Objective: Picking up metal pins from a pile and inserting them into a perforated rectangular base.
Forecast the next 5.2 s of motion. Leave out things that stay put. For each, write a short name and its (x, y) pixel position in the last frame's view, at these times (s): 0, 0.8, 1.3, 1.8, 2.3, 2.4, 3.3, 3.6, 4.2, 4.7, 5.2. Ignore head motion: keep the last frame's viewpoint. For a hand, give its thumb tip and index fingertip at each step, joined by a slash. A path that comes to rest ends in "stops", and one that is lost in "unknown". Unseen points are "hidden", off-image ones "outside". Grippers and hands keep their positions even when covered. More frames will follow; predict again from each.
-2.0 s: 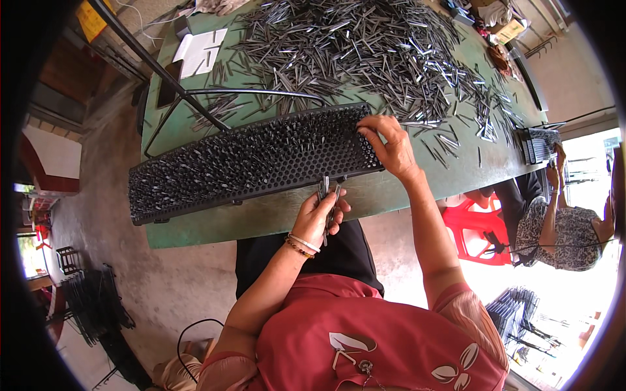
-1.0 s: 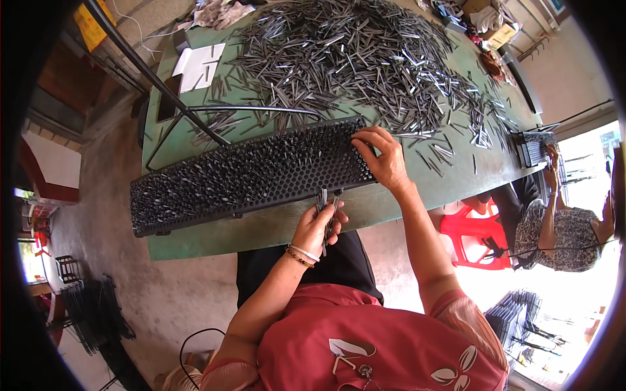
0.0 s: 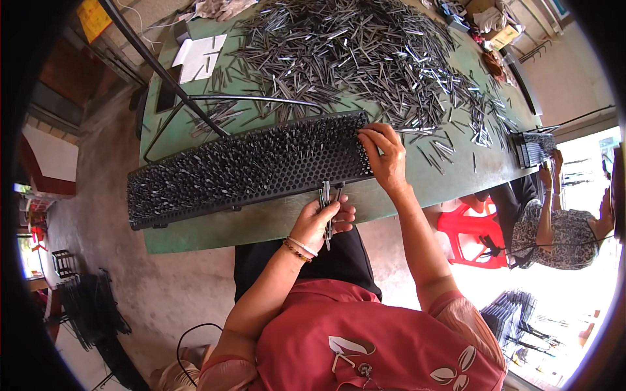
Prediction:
small bunch of metal pins: (327, 209) (324, 208) (325, 205) (325, 206) (322, 205) (323, 205) (307, 212) stops
left hand: (336, 202)/(345, 199) (334, 202)/(344, 201) (332, 201)/(342, 200) (332, 202)/(343, 200) (330, 200)/(340, 198) (330, 200)/(339, 199) (311, 201)/(323, 199) stops
right hand: (366, 138)/(365, 131) (363, 142)/(363, 133) (368, 137)/(365, 132) (366, 141)/(362, 134) (368, 140)/(366, 134) (367, 143)/(363, 136) (331, 152)/(332, 149) (312, 147)/(314, 139) (305, 155)/(305, 147) (304, 158)/(300, 149) (307, 155)/(306, 148)

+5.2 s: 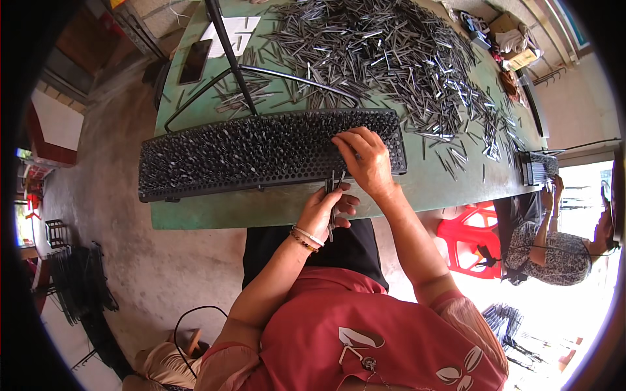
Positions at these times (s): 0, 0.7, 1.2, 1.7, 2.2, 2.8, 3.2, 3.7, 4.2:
small bunch of metal pins: (333, 199) (333, 202) (337, 199) (336, 204) (338, 200) (339, 204) (340, 207) stops
left hand: (338, 189)/(349, 188) (339, 190)/(351, 188) (344, 185)/(354, 182) (342, 185)/(353, 185) (345, 188)/(356, 187) (346, 191)/(356, 188) (345, 195)/(359, 192) (355, 198)/(369, 197) (350, 192)/(364, 193)
right hand: (340, 144)/(340, 137) (333, 149)/(334, 141) (348, 166)/(346, 164) (348, 144)/(349, 133) (347, 150)/(350, 139) (368, 133)/(368, 124) (355, 142)/(357, 133) (355, 176)/(354, 176) (377, 129)/(377, 124)

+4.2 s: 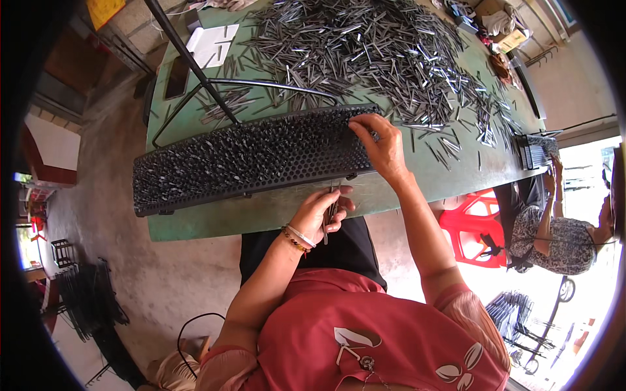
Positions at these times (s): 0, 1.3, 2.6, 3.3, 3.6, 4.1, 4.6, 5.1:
small bunch of metal pins: (331, 211) (298, 196) (319, 237) (321, 242) (324, 238) (332, 210) (334, 211) (342, 212)
left hand: (336, 191)/(350, 192) (307, 191)/(303, 191) (322, 237)/(337, 230) (327, 239)/(336, 235) (331, 229)/(339, 225) (336, 199)/(345, 193) (341, 197)/(350, 191) (348, 199)/(358, 190)
right hand: (357, 125)/(357, 120) (351, 136)/(351, 129) (328, 224)/(328, 222) (329, 223)/(326, 222) (342, 204)/(338, 204) (361, 129)/(362, 122) (351, 144)/(352, 136) (380, 152)/(378, 147)

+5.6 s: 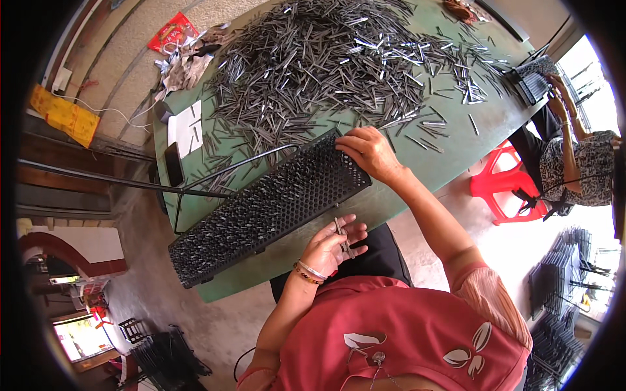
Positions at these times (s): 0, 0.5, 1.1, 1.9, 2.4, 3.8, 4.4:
left hand: (344, 237)/(354, 218) (341, 226)/(347, 206) (346, 236)/(355, 216) (339, 230)/(345, 210) (331, 206)/(340, 194) (381, 107)/(369, 75) (374, 88)/(379, 66)
right hand: (343, 149)/(343, 140) (343, 154)/(341, 145) (356, 137)/(359, 134) (346, 155)/(345, 147) (352, 196)/(348, 187) (409, 153)/(410, 147) (406, 155)/(408, 150)

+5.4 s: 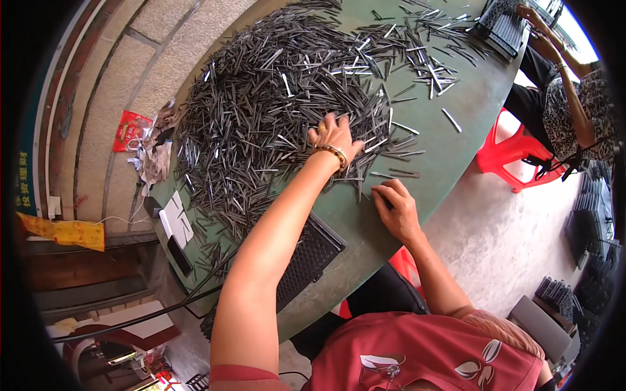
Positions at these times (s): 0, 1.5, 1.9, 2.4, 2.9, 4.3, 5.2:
large handful of metal pins: hidden hidden (334, 116) (300, 111) (304, 93) (305, 135) (302, 277)
left hand: (359, 143)/(339, 119) (341, 126)/(335, 123) (340, 125)/(330, 115) (294, 95)/(296, 98) (325, 90)/(319, 96) (307, 114)/(294, 110) (304, 265)/(309, 257)
right hand: (377, 195)/(377, 189) (377, 194)/(378, 188) (377, 194)/(377, 188) (377, 194)/(377, 187) (377, 195)/(377, 189) (349, 127)/(335, 112) (331, 262)/(316, 239)

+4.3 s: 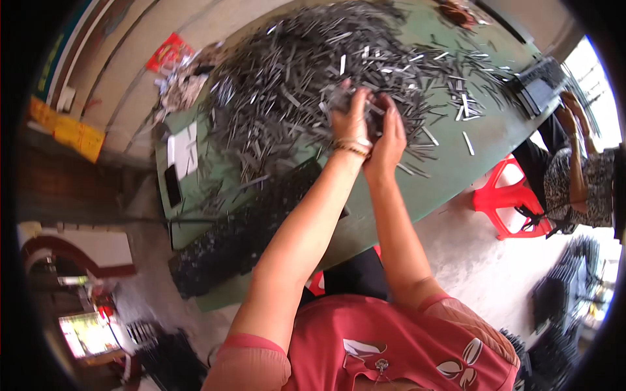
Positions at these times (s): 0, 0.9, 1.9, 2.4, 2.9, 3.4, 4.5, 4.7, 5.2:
large handful of metal pins: (354, 106) (309, 224) (292, 277) stops
left hand: (363, 89)/(351, 83) (317, 211)/(323, 206) (301, 279)/(308, 271) (295, 278)/(301, 263) stops
right hand: (394, 112)/(385, 98) (347, 213)/(336, 191) (286, 250)/(288, 249) (272, 223)/(273, 218) (266, 224)/(262, 218) (267, 228)/(260, 224) (266, 224)/(261, 219) (267, 223)/(261, 218) (268, 230)/(263, 225)

